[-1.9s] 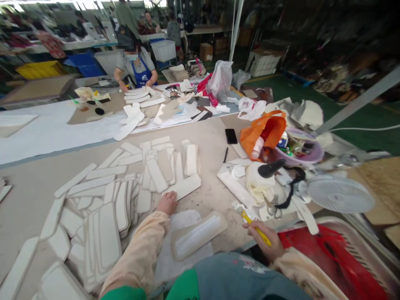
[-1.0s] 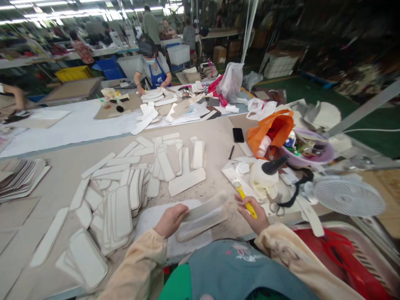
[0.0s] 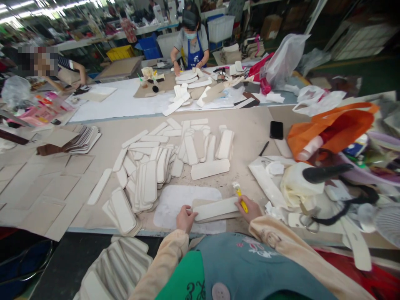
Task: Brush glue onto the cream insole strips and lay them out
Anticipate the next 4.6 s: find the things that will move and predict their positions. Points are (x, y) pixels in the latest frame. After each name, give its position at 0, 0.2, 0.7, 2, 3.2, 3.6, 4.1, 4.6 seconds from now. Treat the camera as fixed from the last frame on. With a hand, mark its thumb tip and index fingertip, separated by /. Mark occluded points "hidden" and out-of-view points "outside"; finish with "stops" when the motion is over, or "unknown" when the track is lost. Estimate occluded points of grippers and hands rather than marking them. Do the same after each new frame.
yellow-handled glue brush: (241, 199) (242, 199) (241, 198) (254, 191) (307, 210) (293, 210) (289, 209) (280, 206)
cream insole strip: (216, 208) (216, 208) (216, 209) (216, 197) (239, 204) (237, 203) (227, 205) (227, 207)
beige backing piece: (214, 203) (214, 203) (214, 203) (217, 200) (239, 207) (235, 205) (226, 207) (226, 210)
left hand: (195, 213)/(191, 209) (196, 212)/(192, 208) (196, 212)/(194, 209) (197, 186)/(194, 182) (198, 194)/(197, 184) (216, 203)/(203, 189) (210, 200)/(206, 191) (219, 204)/(216, 196)
right hand: (238, 202)/(240, 205) (238, 202)/(239, 204) (239, 202)/(239, 202) (249, 198)/(253, 195) (294, 211)/(299, 209) (280, 210)/(288, 207) (273, 212)/(283, 210) (266, 213)/(276, 208)

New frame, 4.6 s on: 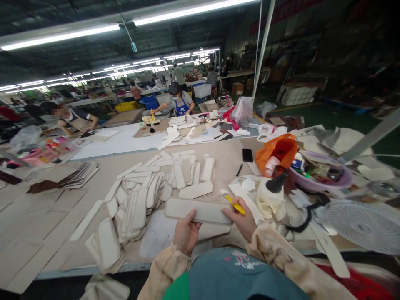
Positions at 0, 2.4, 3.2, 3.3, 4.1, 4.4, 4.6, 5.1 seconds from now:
yellow-handled glue brush: (234, 203) hidden hidden (211, 203) (203, 226) (196, 229) (197, 229) (224, 223)
cream insole strip: (199, 211) (109, 258) (111, 242) (108, 241) stops
beige backing piece: (199, 213) (108, 258) (111, 242) (108, 241) stops
left hand: (194, 210)/(192, 204) (100, 251)/(100, 247) (94, 230)/(92, 231) (107, 229)/(104, 228) (189, 247)/(187, 226) (188, 246)/(186, 227) stops

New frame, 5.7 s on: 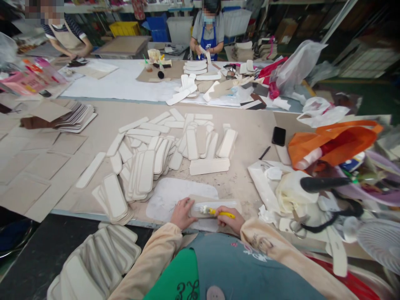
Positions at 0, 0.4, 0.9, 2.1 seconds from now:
yellow-handled glue brush: (219, 213) (211, 213) (243, 215) (254, 210)
right hand: (219, 217)/(216, 217) (211, 217)/(209, 217) (242, 220)/(238, 218) (252, 213)/(248, 210)

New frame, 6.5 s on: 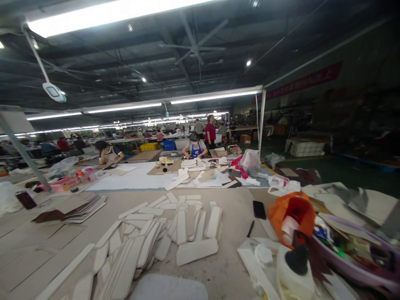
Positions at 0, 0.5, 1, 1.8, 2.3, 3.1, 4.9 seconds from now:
yellow-handled glue brush: hidden outside outside outside (235, 294) (231, 291) (220, 279)
cream insole strip: hidden outside outside outside outside outside (192, 281)
beige backing piece: hidden outside outside outside outside outside (193, 283)

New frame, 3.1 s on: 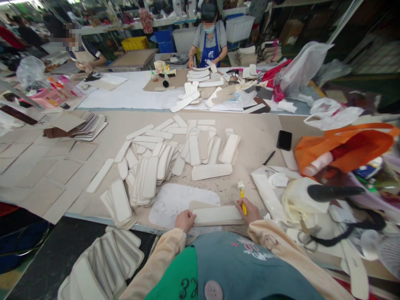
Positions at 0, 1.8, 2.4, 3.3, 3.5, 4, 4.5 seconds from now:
yellow-handled glue brush: (243, 202) (243, 203) (278, 219) (290, 227) stops
cream insole strip: (217, 214) (218, 210) (227, 209) (239, 215) stops
beige backing piece: (215, 208) (215, 206) (222, 207) (233, 210) stops
left hand: (194, 215)/(192, 219) (218, 207)/(210, 203) (196, 191)/(197, 183) (214, 203)/(209, 190) (213, 202)/(210, 191) (211, 200)/(207, 193) (212, 200)/(209, 188)
right hand: (238, 205)/(240, 207) (239, 226)/(243, 215) (261, 228)/(272, 224) (275, 230)/(285, 228) (277, 232)/(287, 231) (274, 233)/(285, 232) (277, 232)/(287, 233)

